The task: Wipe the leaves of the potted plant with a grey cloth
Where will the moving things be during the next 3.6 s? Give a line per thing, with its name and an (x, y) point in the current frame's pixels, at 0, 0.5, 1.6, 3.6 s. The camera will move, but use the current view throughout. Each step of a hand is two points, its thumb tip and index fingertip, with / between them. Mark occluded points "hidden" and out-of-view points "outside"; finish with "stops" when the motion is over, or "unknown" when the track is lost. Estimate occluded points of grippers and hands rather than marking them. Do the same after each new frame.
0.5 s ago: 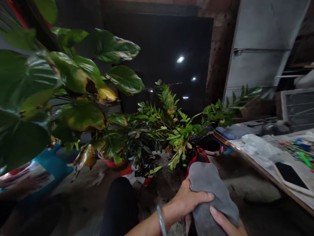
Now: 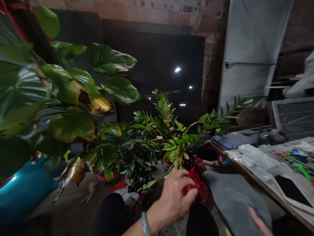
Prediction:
grey cloth with yellow underside: (198, 205) (188, 193) (176, 193) (186, 157)
left hand: (196, 189)/(198, 188) (167, 171)/(170, 168) (156, 195)/(159, 179) (154, 190)/(160, 180)

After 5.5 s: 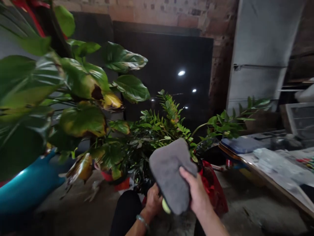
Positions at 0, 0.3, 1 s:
grey cloth with yellow underside: (173, 174) (180, 179) (176, 182)
right hand: (179, 167)/(179, 164) (182, 169)/(182, 171) (180, 175)/(181, 173)

